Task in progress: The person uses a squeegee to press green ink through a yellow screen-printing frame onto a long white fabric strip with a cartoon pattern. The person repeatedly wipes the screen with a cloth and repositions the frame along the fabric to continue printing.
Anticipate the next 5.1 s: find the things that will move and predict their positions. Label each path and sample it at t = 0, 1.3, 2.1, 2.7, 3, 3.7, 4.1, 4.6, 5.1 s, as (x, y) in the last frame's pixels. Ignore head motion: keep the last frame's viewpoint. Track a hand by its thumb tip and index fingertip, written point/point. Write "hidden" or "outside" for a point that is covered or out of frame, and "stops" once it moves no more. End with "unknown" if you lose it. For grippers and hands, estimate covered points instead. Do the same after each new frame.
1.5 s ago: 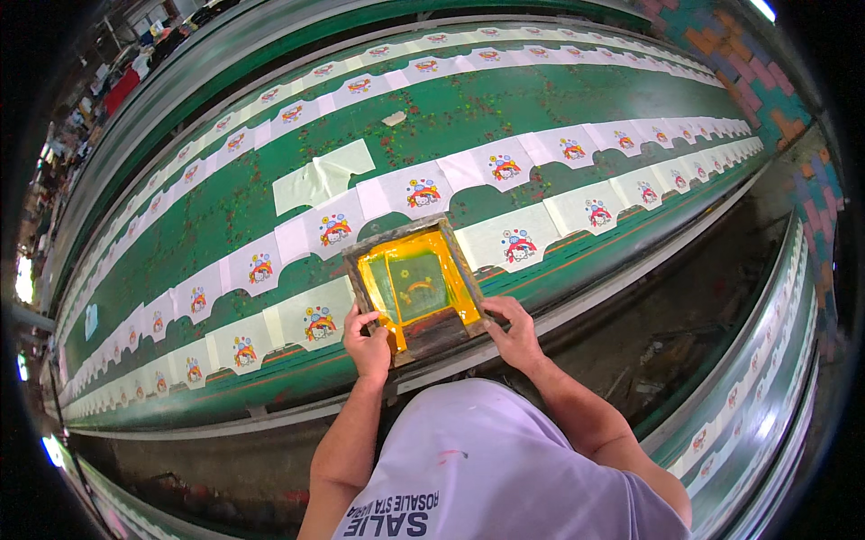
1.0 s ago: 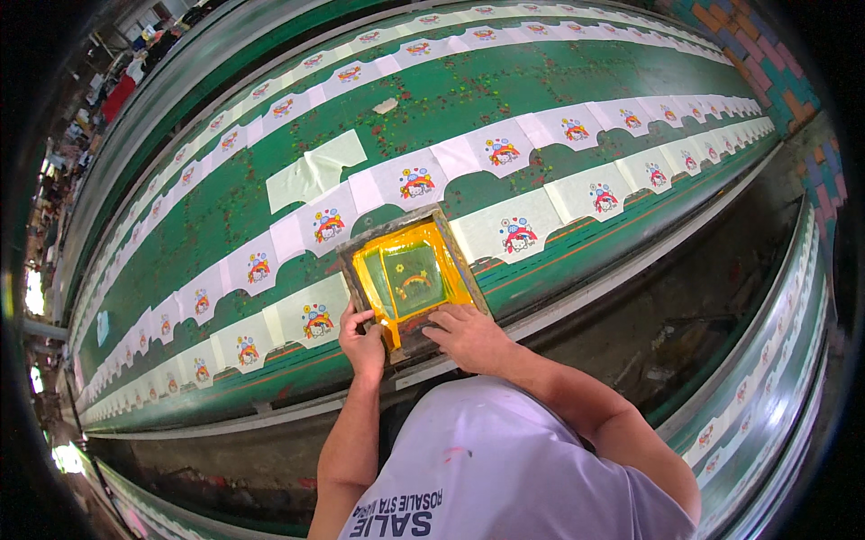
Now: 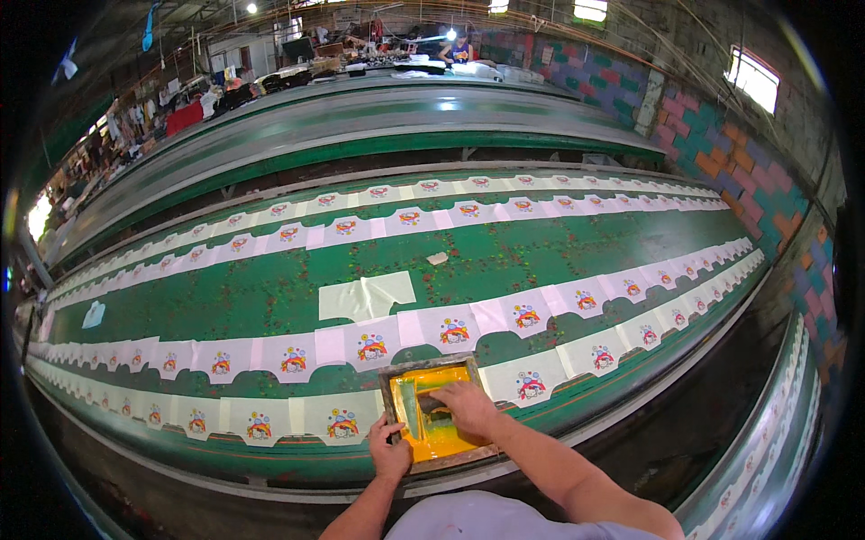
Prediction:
wooden screen-printing frame with yellow ink: (438, 412) (437, 409) (523, 385) (523, 384) (510, 387) (518, 390) (521, 391) (522, 389) (516, 384)
small dark wooden squeegee: (439, 401) (465, 435) (465, 435) (465, 435) (531, 418) (530, 397) (523, 364) (537, 419) (532, 419)
left hand: (402, 441)/(401, 428) (400, 439)/(396, 419) (484, 416)/(480, 399) (478, 422)/(473, 401) (476, 422)/(470, 401) (488, 425)/(478, 400) (491, 424)/(482, 399) (491, 417)/(481, 396) (483, 416)/(474, 396)
right hand: (451, 413)/(433, 395) (471, 461)/(469, 442) (572, 420)/(573, 404) (575, 420)/(574, 404) (545, 434)/(532, 419) (544, 410)/(528, 397) (537, 372)/(521, 361) (549, 432)/(535, 420) (536, 441)/(528, 420)

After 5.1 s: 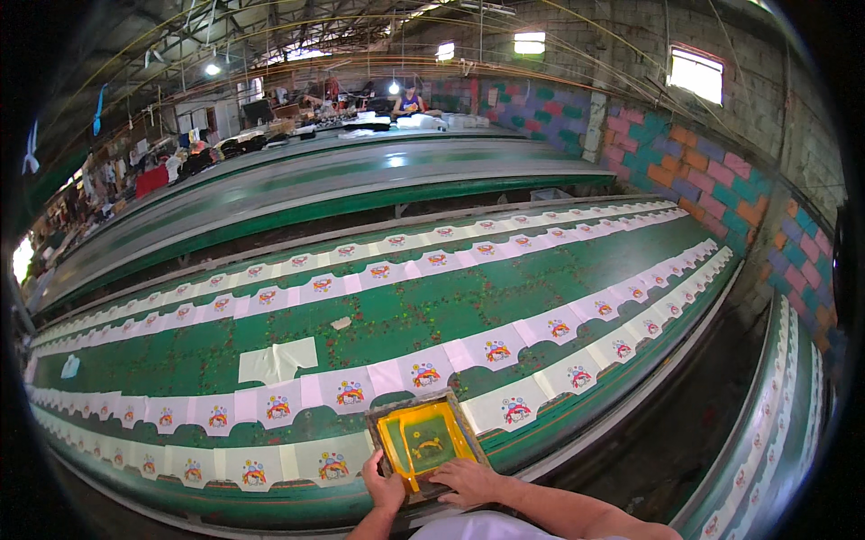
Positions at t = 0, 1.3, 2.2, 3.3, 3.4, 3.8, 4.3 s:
wooden screen-printing frame with yellow ink: (426, 441) (426, 452) (419, 441) (509, 410) (498, 415) stops
small dark wooden squeegee: (438, 477) (435, 483) (435, 483) (435, 483) (435, 483) (500, 455) (494, 443)
left hand: (394, 473)/(381, 453) (402, 502)/(370, 483) (380, 477)/(368, 455) (474, 452)/(470, 437) (473, 453)/(468, 438) (469, 458)/(463, 441) (475, 455)/(471, 440)
right hand: (442, 498)/(432, 478) (493, 455)/(476, 438) (481, 467)/(476, 448) (560, 433)/(558, 421) (555, 443)/(550, 429) (538, 445)/(522, 436) (536, 432)/(520, 420)

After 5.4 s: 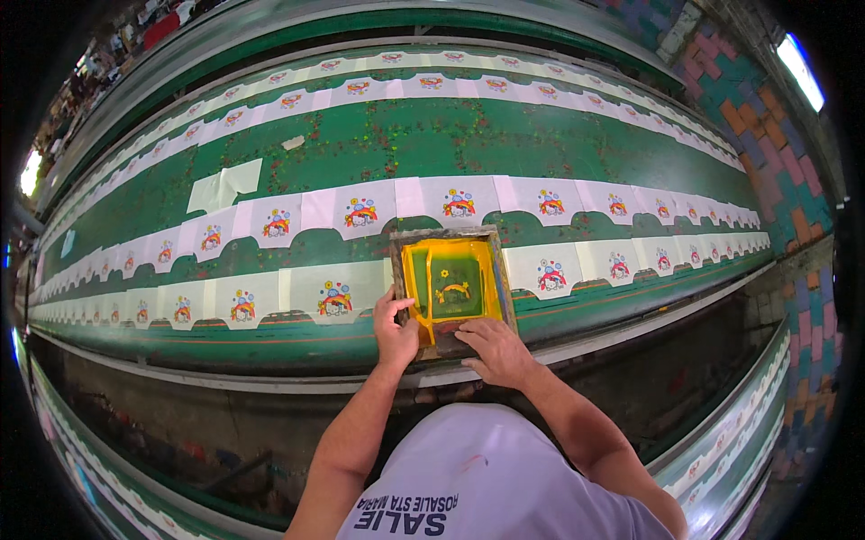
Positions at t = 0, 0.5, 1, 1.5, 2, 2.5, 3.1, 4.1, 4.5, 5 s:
wooden screen-printing frame with yellow ink: (451, 292) (475, 277) (542, 272) (544, 273) (524, 272) (540, 272) (541, 276) (557, 268) (606, 265) (609, 264)
small dark wooden squeegee: (457, 328) (471, 312) (471, 312) (471, 312) (478, 312) (529, 310) (529, 243) (616, 296) stops
left hand: (411, 318)/(411, 301) (429, 308)/(430, 290) (495, 299)/(496, 282) (491, 303)/(488, 282) (489, 304)/(489, 287) (503, 302)/(504, 290) (506, 304)/(509, 292) (514, 298)/(517, 285) (566, 292)/(570, 280) (562, 297)/(563, 281)
right hand: (471, 356)/(462, 335) (526, 332)/(531, 310) (586, 319)/(589, 299) (599, 319)/(600, 303) (557, 326)/(549, 310) (579, 320)/(566, 307) (562, 254)/(549, 240) (599, 319)/(601, 301) (641, 310)/(641, 294) (649, 308)/(650, 295)

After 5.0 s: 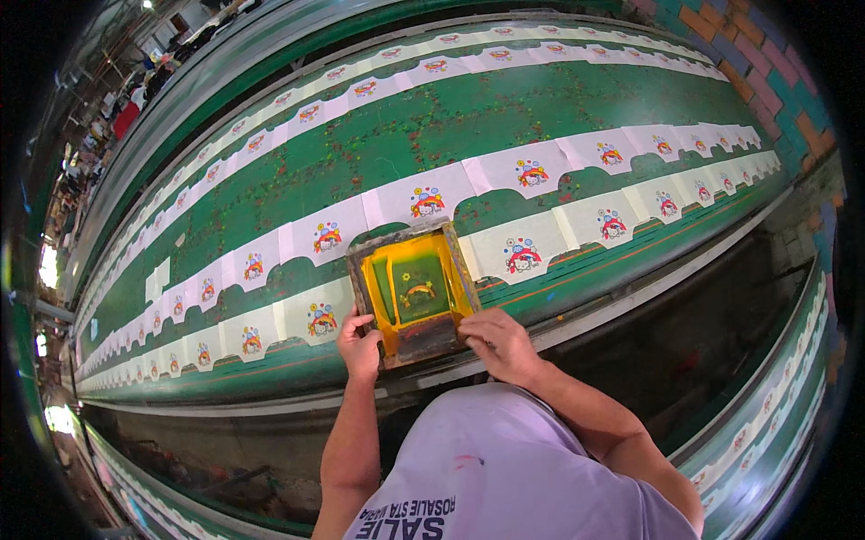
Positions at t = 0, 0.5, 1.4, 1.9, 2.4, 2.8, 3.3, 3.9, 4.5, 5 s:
wooden screen-printing frame with yellow ink: (415, 290) (420, 289) (425, 294) (423, 289) (456, 271) (516, 257) (515, 256) (507, 260) (515, 260) (516, 258)
small dark wooden squeegee: (426, 329) (426, 329) (414, 256) (431, 330) (538, 294) (538, 294) (538, 294) (525, 298) (507, 250) (518, 294)
left hand: (377, 334)/(371, 318) (382, 332)/(378, 320) (388, 331)/(388, 322) (388, 330)/(387, 321) (414, 314)/(411, 304) (473, 296)/(471, 286) (464, 305)/(461, 290) (471, 305)/(470, 295) (477, 302)/(477, 295) (482, 301)/(483, 293)
right hand: (471, 346)/(463, 330) (441, 347)/(419, 328) (431, 273)/(410, 253) (447, 352)/(427, 334) (516, 317)/(519, 298) (578, 298)/(577, 279) (576, 303)/(571, 284) (548, 310)/(527, 288) (530, 258)/(509, 237) (544, 300)/(521, 282)

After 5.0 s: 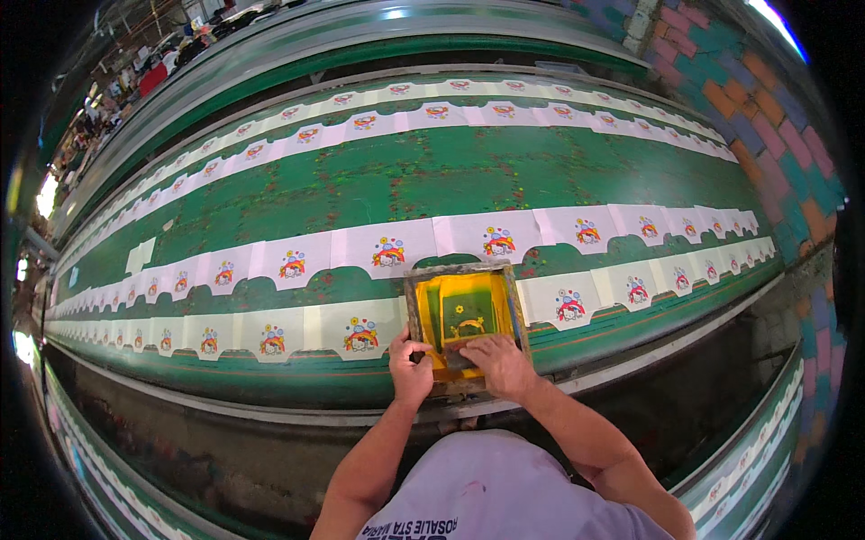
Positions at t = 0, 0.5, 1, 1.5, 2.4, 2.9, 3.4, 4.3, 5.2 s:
wooden screen-printing frame with yellow ink: (466, 323) (464, 322) (542, 310) (561, 308) (551, 310) (558, 312) (562, 309) (609, 294) (609, 293)
small dark wooden squeegee: (468, 354) (526, 349) (526, 349) (526, 349) (537, 356) (534, 276) (558, 344) (576, 331) (576, 331)
left hand: (425, 357)/(427, 350) (419, 355)/(421, 336) (497, 338)/(502, 327) (509, 340)/(511, 325) (512, 347)/(515, 338) (522, 344)/(526, 336) (528, 339)/(533, 332) (573, 320)/(580, 312) (582, 323)/(584, 308)
right hand: (483, 369)/(464, 348) (502, 382)/(505, 359) (585, 360)/(589, 342) (615, 354)/(615, 338) (589, 360)/(576, 342) (573, 283)/(560, 268) (593, 353)/(578, 338) (646, 338)/(647, 322) (666, 340)/(666, 325)

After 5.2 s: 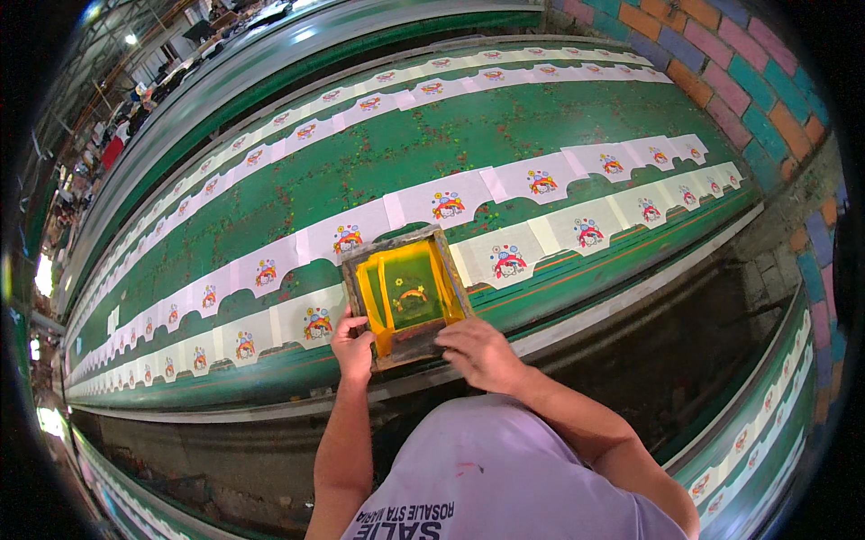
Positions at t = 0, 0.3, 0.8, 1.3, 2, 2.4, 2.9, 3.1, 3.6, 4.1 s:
wooden screen-printing frame with yellow ink: (408, 296) (408, 295) (415, 298) (417, 297) (413, 299) (415, 297) (499, 266) stops
small dark wooden squeegee: (419, 336) (419, 338) (437, 337) (416, 256) (424, 337) (424, 337) (424, 337) (424, 337) (508, 310) (517, 302)
left hand: (371, 335)/(365, 320) (372, 337)/(366, 324) (379, 335)/(377, 328) (387, 333)/(385, 327) (385, 338)/(383, 333) (377, 335)/(373, 328) (461, 307)/(459, 299) (461, 311)/(459, 300) (457, 314)/(454, 303) (465, 312)/(464, 304)
right hand: (451, 357)/(441, 338) (428, 353)/(409, 335) (444, 352)/(419, 335) (426, 267)/(404, 254) (428, 359)/(413, 324) (551, 259)/(538, 239) (566, 301)/(562, 283) (577, 295)/(574, 279) (532, 319)/(517, 305) (542, 312)/(519, 293)

